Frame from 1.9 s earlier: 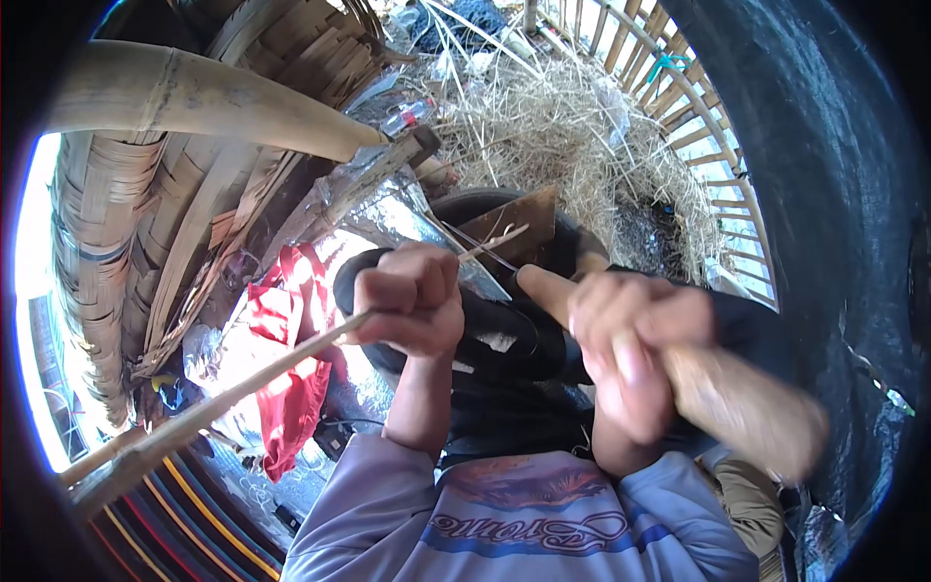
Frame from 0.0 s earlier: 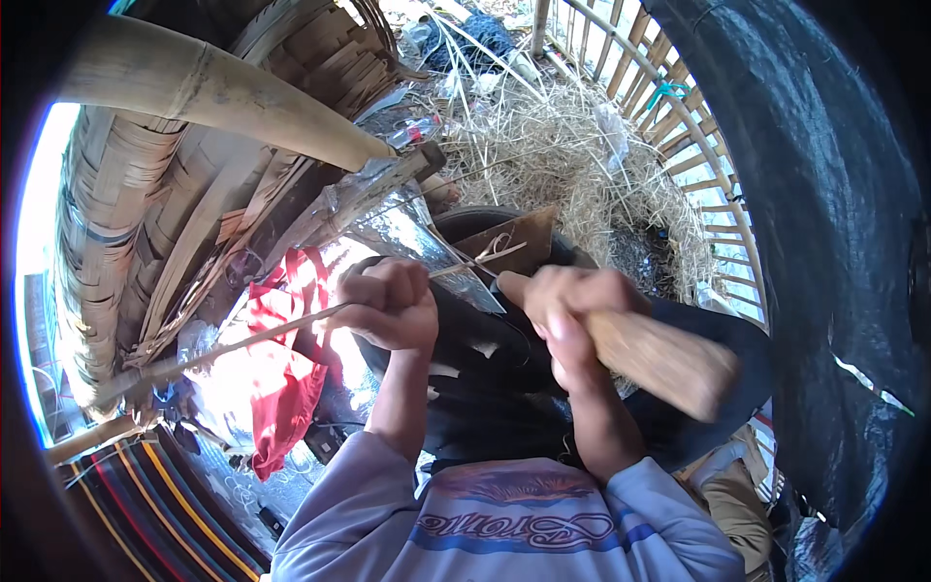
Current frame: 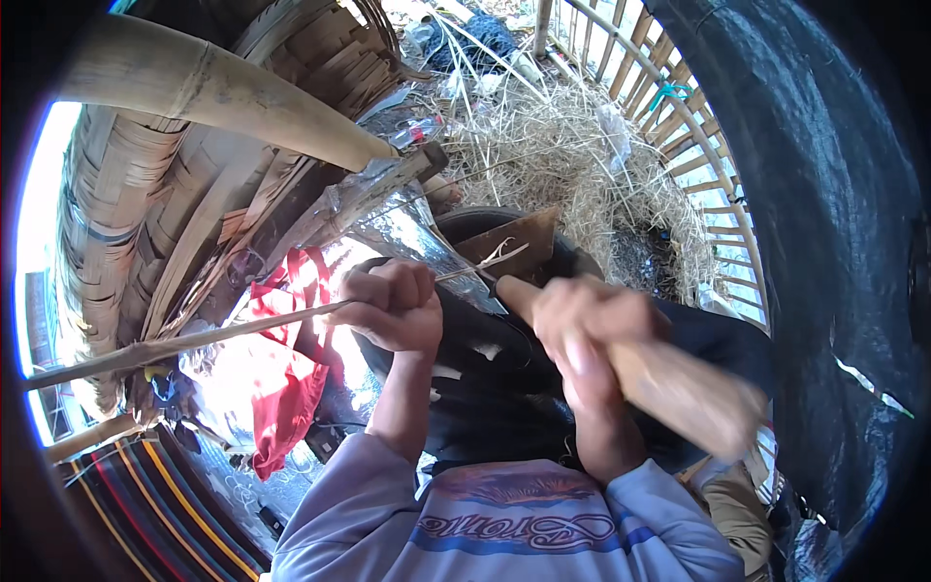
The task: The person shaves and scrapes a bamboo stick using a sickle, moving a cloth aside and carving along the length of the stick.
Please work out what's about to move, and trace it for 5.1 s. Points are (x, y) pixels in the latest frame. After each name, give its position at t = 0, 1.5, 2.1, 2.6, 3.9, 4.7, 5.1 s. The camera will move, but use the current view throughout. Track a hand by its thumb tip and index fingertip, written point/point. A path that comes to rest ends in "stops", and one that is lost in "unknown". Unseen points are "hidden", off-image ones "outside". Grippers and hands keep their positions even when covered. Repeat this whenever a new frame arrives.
thin bamboo stick: (320, 310) (292, 322) (318, 328) (337, 352) hidden (297, 320) (297, 320)
wooden-handled sickle knife: (567, 323) (558, 291) (545, 303) (548, 327) (556, 272) (566, 270) (565, 266)
left hand: (321, 321)/(382, 306) (320, 330)/(370, 301) (326, 338)/(378, 310) (350, 371)/(400, 333) unknown
right hand: (565, 344)/(586, 337) (542, 284)/(552, 282) (527, 293)/(538, 293) (526, 333)/(544, 334) (533, 279)/(550, 271) (562, 265)/(568, 267) (550, 265)/(564, 269)

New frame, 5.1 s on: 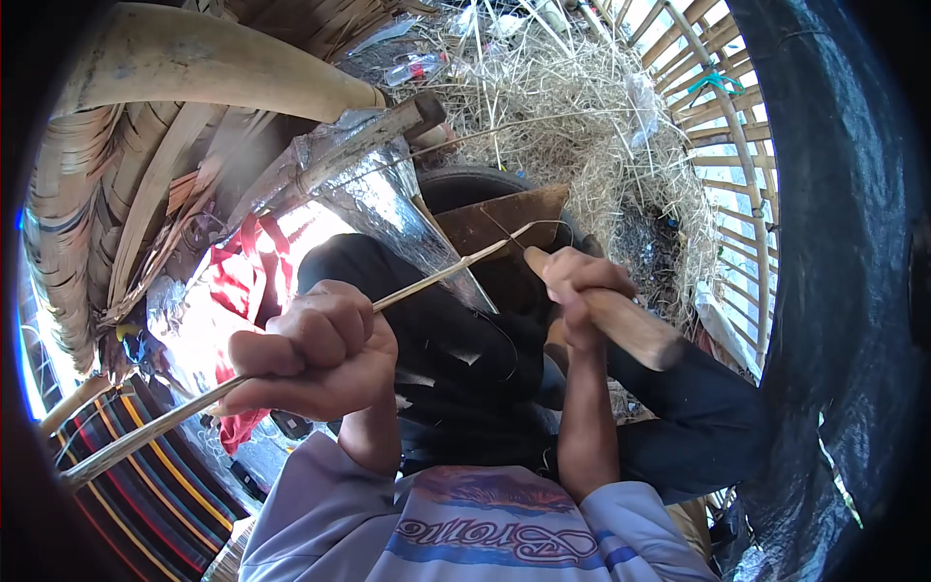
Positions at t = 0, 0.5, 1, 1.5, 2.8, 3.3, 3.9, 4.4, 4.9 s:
thin bamboo stick: (225, 388) (203, 382) (225, 391) (247, 427) (224, 387) (238, 403) (227, 392) (233, 386) (252, 385)
wooden-handled sickle knife: (575, 288) (582, 272) (574, 293) (588, 287) (593, 281) (570, 289) (571, 278) (579, 289) (582, 274)
left hand: (228, 405)/(285, 360) (220, 406)/(284, 359) (227, 415)/(290, 369) (248, 448)/(318, 398) (225, 404)/(286, 358) (241, 426)/(311, 377) (232, 412)/(305, 371) (235, 407)/(309, 364) (253, 406)/(330, 361)
right hand: (558, 285)/(573, 290) (577, 265)/(585, 271) (552, 294)/(567, 295) (572, 293)/(581, 293) (575, 281)/(587, 275) (552, 301)/(569, 296) (546, 278)/(561, 275) (554, 285)/(568, 277) (555, 269)/(569, 270)

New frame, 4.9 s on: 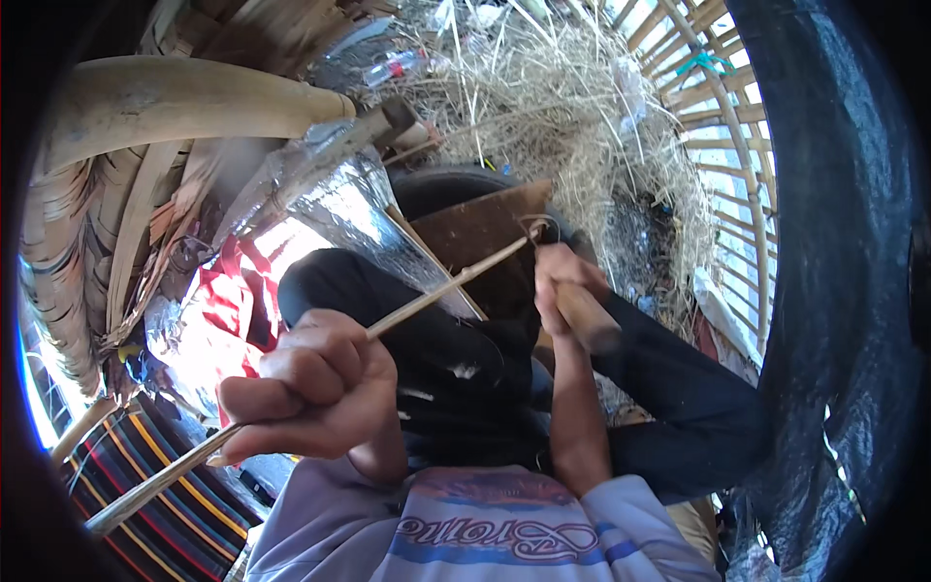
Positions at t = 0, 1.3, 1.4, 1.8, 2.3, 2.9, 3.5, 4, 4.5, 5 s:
thin bamboo stick: (223, 436) (204, 433) (196, 420) (219, 406) (217, 420) (166, 398) (201, 414) (198, 417) (181, 402) (183, 414)
wooden-handled sickle knife: (563, 284) (532, 287) (546, 274) (534, 283) (527, 485) (508, 400) (470, 456) (495, 438) (499, 424) (494, 419)
left hand: (226, 455)/(290, 409) (207, 462)/(261, 409) (201, 444)/(263, 389) (221, 436)/(276, 379) (222, 450)/(276, 391) (176, 414)/(232, 365) (207, 441)/(264, 387) (201, 431)/(258, 384) (189, 408)/(242, 373) (193, 415)/(241, 376)
right hand: (534, 280)/(550, 279) (510, 276)/(519, 283) (521, 262)/(530, 269) (506, 263)/(515, 273) (540, 514)/(567, 502) (512, 389)/(524, 394) (439, 450)/(466, 446) (479, 430)/(500, 427) (480, 413)/(496, 420) (464, 414)/(488, 420)

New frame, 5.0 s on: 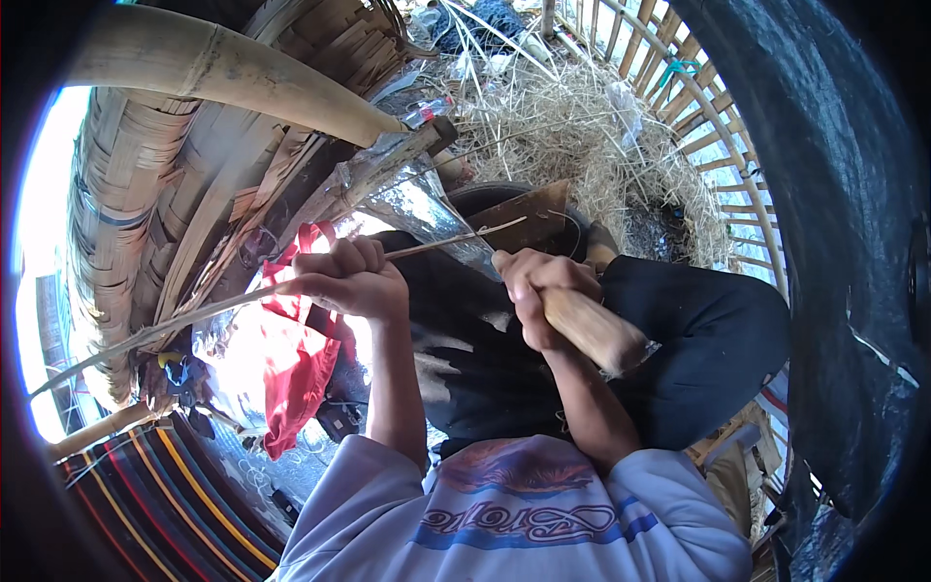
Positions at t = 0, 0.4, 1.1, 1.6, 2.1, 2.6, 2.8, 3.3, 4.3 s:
thin bamboo stick: (268, 292) (285, 297) (292, 276) (302, 275) (317, 274) (295, 270) (289, 274) (295, 276) (305, 265)
wooden-handled sickle knife: (541, 291) (545, 298) (547, 278) (541, 280) (538, 278) (570, 264) (573, 249) (546, 260) (569, 250)
left hand: (281, 287)/(331, 271) (293, 301)/(345, 278) (308, 287)/(361, 267) (311, 282)/(361, 269) (326, 284)/(383, 261) (296, 280)/(352, 259) (289, 287)/(345, 264) (299, 284)/(353, 262) (300, 278)/(363, 261)
right hand: (517, 289)/(537, 293) (517, 294)/(535, 297) (522, 262)/(534, 268) (521, 275)/(532, 280) (507, 266)/(521, 272) (556, 247)/(564, 253) (554, 232)/(564, 241) (515, 247)/(529, 251) (559, 239)/(568, 248)

